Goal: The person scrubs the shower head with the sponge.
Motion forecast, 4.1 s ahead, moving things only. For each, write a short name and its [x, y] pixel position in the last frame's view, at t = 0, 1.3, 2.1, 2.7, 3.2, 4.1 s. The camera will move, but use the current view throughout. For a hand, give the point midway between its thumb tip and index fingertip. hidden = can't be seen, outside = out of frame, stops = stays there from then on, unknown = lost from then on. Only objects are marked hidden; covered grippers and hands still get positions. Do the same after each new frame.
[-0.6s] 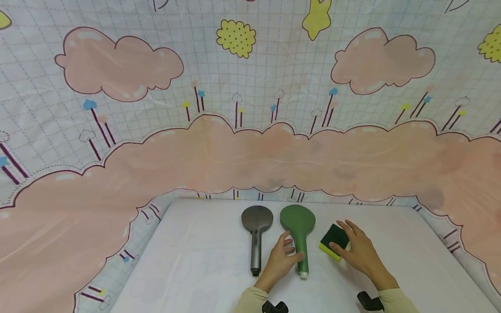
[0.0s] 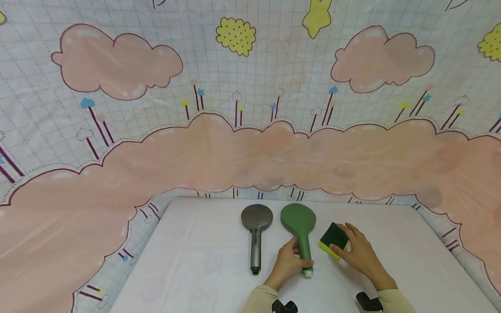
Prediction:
green shower head: [301, 230] [301, 222] [301, 214] [299, 212] [291, 212] [274, 212]
yellow and green sponge: [333, 240] [333, 241] [334, 240] [334, 240] [335, 238] [331, 226]
left hand: [301, 249] [295, 243] [294, 236] [291, 237] [282, 239] [264, 237]
right hand: [328, 234] [326, 237] [324, 242] [324, 242] [325, 239] [321, 225]

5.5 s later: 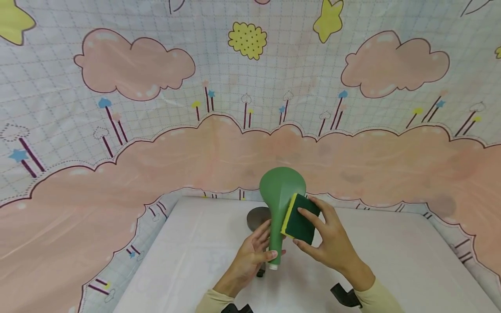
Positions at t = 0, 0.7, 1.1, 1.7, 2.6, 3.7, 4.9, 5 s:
yellow and green sponge: [301, 218] [298, 228] [299, 224] [298, 223] [303, 220] [311, 217] [318, 212] [315, 214]
left hand: [271, 234] [272, 232] [271, 233] [272, 233] [269, 229] [265, 231] [261, 233] [261, 233]
right hand: [290, 225] [287, 237] [288, 233] [287, 231] [294, 228] [300, 225] [308, 218] [306, 220]

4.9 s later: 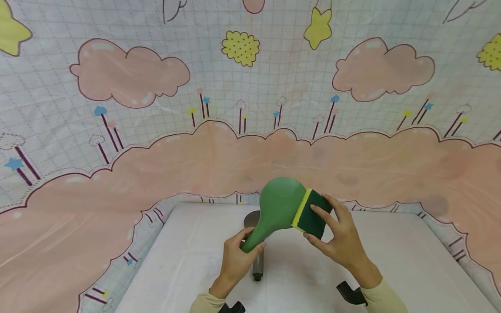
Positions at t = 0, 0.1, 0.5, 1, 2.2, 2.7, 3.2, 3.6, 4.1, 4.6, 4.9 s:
yellow and green sponge: [312, 214] [310, 216] [304, 220] [311, 212] [309, 206] [313, 205] [307, 207] [309, 205] [310, 202] [310, 204] [308, 206]
left hand: [256, 236] [256, 236] [256, 234] [254, 236] [258, 240] [260, 242] [260, 241] [261, 240] [262, 242] stops
right hand: [303, 221] [301, 223] [295, 227] [301, 219] [301, 214] [305, 211] [299, 214] [302, 212] [302, 209] [302, 210] [299, 212]

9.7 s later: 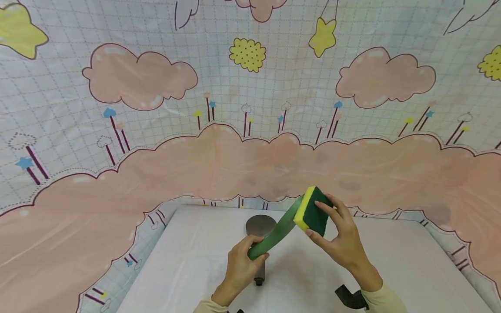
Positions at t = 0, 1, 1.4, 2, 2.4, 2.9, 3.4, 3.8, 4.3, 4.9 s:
yellow and green sponge: [313, 210] [306, 217] [315, 213] [319, 215] [316, 217] [312, 219] [313, 218] [311, 219] [309, 220] [318, 214]
left hand: [262, 248] [260, 245] [257, 244] [253, 245] [253, 242] [255, 240] [255, 241] [257, 242] [259, 244] [255, 247]
right hand: [307, 217] [298, 225] [309, 220] [314, 219] [310, 224] [304, 227] [305, 227] [301, 229] [301, 229] [311, 222]

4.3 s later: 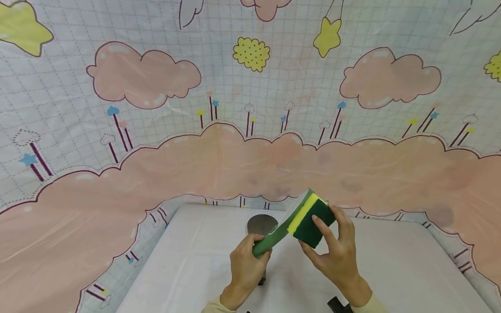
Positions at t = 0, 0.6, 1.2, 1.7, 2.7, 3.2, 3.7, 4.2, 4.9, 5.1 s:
green shower head: [285, 223] [285, 226] [284, 230] [284, 227] [280, 222] [280, 216] stops
yellow and green sponge: [312, 220] [321, 215] [323, 215] [319, 212] [320, 209] [310, 214] [309, 216] [317, 210] [309, 213] [308, 214]
left hand: [261, 244] [257, 246] [255, 248] [261, 252] [261, 250] [266, 245] [267, 242] [265, 242] [269, 239] [270, 239]
right hand: [303, 229] [314, 222] [317, 222] [313, 221] [312, 215] [303, 223] [301, 224] [310, 217] [302, 223] [300, 224]

